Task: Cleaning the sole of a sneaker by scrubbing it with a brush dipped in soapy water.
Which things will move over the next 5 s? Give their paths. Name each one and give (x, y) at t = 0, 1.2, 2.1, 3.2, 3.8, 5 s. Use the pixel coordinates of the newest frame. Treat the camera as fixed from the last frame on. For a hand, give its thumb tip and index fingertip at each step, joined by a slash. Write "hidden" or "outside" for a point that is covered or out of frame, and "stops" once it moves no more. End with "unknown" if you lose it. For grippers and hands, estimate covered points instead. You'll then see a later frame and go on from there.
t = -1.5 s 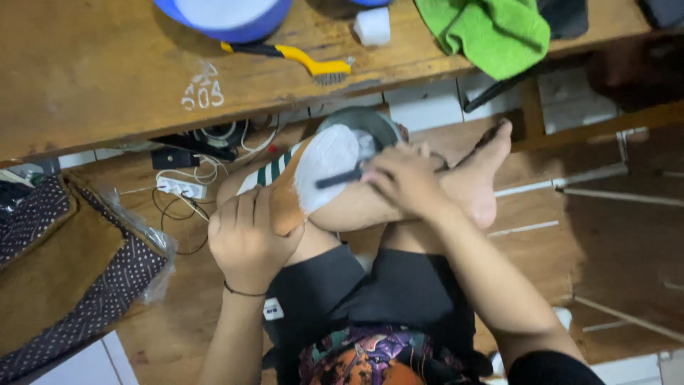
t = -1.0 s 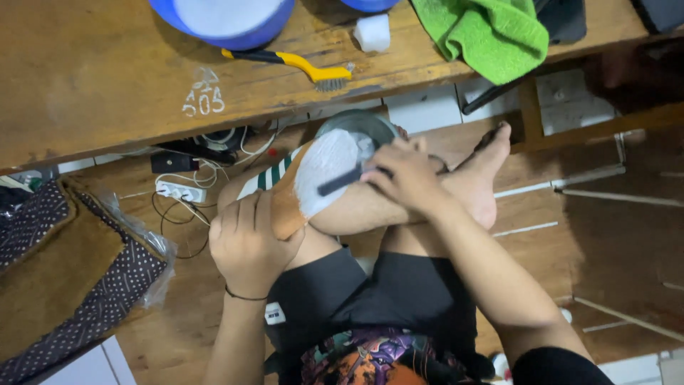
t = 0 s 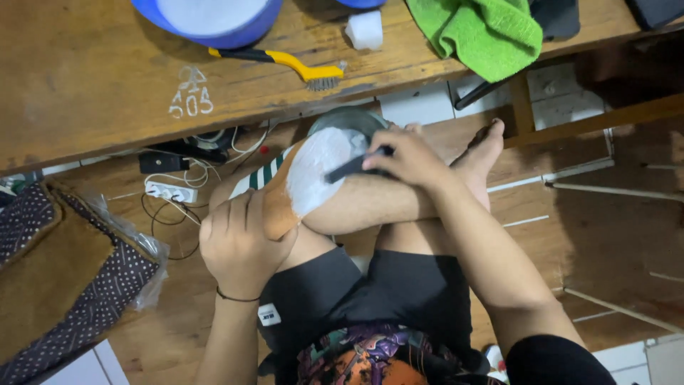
black scrubbing brush: (360, 164) (368, 150) (339, 193) (358, 169) (387, 134) (331, 184)
right hand: (360, 161)/(371, 147) (360, 157)/(371, 160) (360, 183)/(367, 179) (366, 164)/(373, 160) (373, 147)/(383, 145) (356, 187)/(359, 186)

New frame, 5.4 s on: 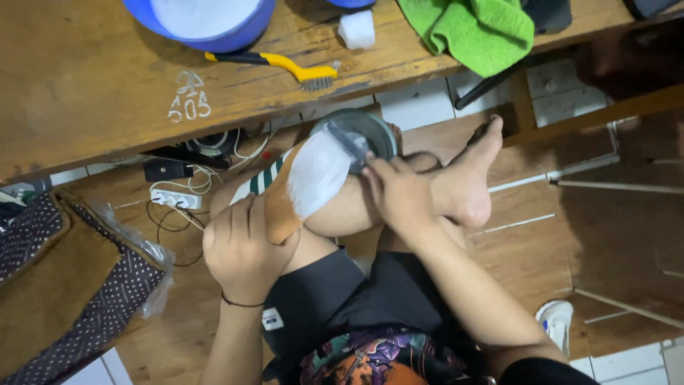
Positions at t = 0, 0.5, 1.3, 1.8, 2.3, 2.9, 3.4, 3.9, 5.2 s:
black scrubbing brush: (359, 153) (354, 170) (336, 183) (328, 189) (323, 191) (344, 168) (335, 180) (331, 192) (353, 163)
right hand: (357, 183)/(358, 179) (358, 181)/(358, 172) (350, 194)/(348, 185) (347, 197)/(346, 189) (346, 197)/(343, 190) (354, 181)/(352, 172) (352, 191)/(347, 180) (352, 203)/(348, 191) (361, 181)/(359, 176)

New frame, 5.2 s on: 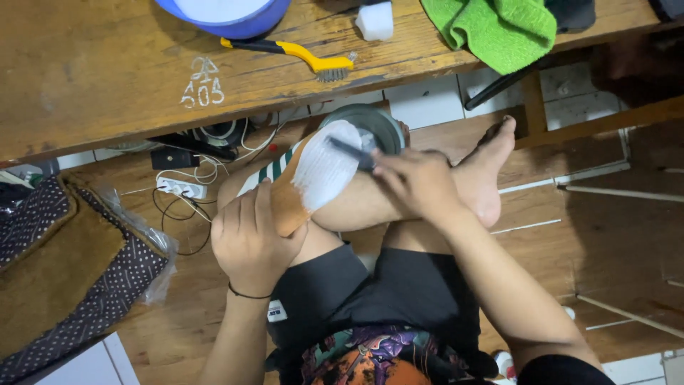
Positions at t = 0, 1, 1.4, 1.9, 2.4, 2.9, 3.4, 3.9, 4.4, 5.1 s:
black scrubbing brush: (363, 158) (350, 195) (359, 147) (335, 171) (338, 173) (366, 136) (378, 132) (376, 131) (379, 134) (364, 148)
right hand: (371, 177)/(369, 172) (373, 184)/(375, 185) (375, 156)/(374, 156) (360, 169)/(357, 165) (359, 173)/(360, 172) (371, 157)/(368, 157) (375, 146)/(375, 143) (377, 147)/(380, 146) (385, 143)/(389, 142) (376, 154)/(378, 153)

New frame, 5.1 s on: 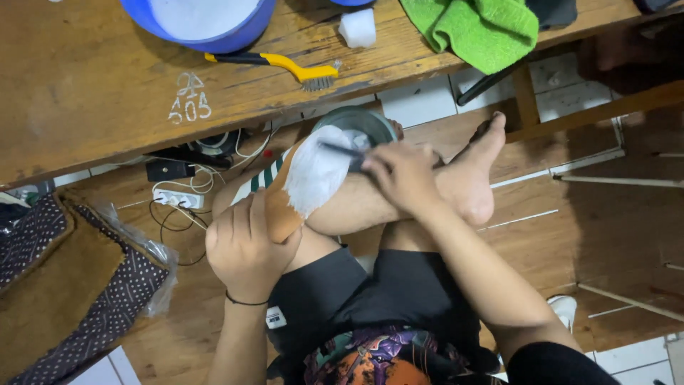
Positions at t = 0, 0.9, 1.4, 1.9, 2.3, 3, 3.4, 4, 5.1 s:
white sneaker with green stripes and gum sole: (295, 183) (287, 190) (289, 195) (283, 191) (279, 185) stops
black scrubbing brush: (356, 155) (353, 165) (397, 158) outside outside outside outside outside outside
left hand: (290, 213)/(263, 191) (285, 216)/(249, 189) (291, 225)/(257, 198) (288, 222)/(253, 191) (287, 214)/(248, 183) stops
right hand: (368, 160)/(370, 159) (364, 178)/(358, 171) (414, 169)/(403, 147) outside outside outside outside outside outside

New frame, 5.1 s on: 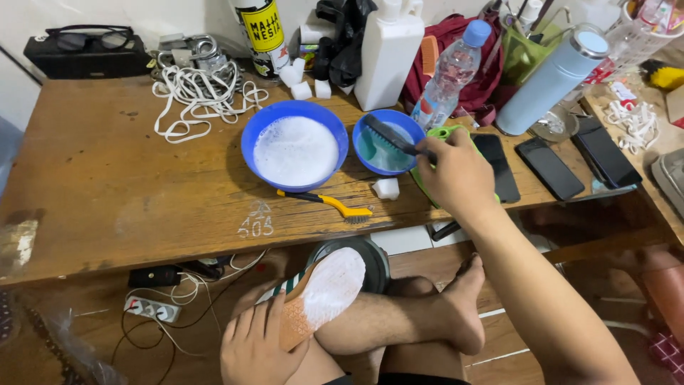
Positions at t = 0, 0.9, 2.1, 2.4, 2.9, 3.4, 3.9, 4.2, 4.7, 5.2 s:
black scrubbing brush: (401, 141) (421, 177) (365, 284) (365, 278) (363, 278) (369, 275) (361, 280) (370, 269) (363, 280) (362, 286)
left hand: (306, 324)/(280, 293) (307, 335)/(277, 307) (321, 325)/(286, 297) (323, 322)/(285, 294) (318, 325)/(285, 297) (313, 324)/(285, 298) (309, 327)/(284, 298) (309, 329)/(283, 300) stops
right hand: (422, 157)/(420, 146) (438, 199)/(423, 177) (381, 310)/(382, 308) (376, 311)/(384, 314) (379, 311)/(382, 312) (378, 305)/(386, 308) (375, 307)/(375, 306) (383, 295)/(381, 290) (375, 308)/(377, 308) (380, 302)/(376, 298)

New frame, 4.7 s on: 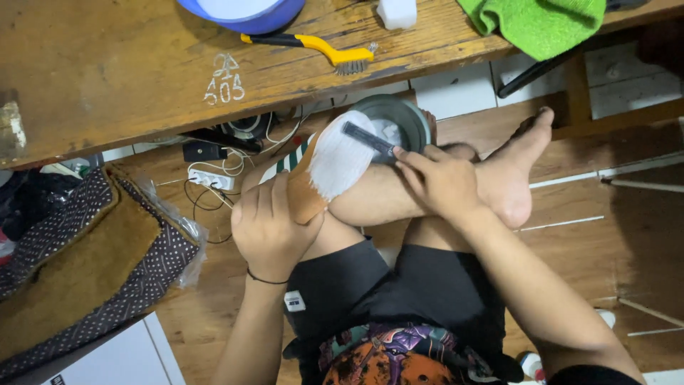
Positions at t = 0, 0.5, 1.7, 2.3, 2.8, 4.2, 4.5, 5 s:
black scrubbing brush: (382, 145) (378, 153) (386, 133) (347, 176) (355, 178) (385, 136) (368, 153) (398, 125)
right hand: (394, 177)/(397, 177) (399, 170)/(395, 167) (392, 168)/(391, 166) (372, 184)/(371, 179) (381, 189)/(382, 185) (392, 167)/(394, 168) (388, 172)/(386, 168) (403, 148)/(402, 144)

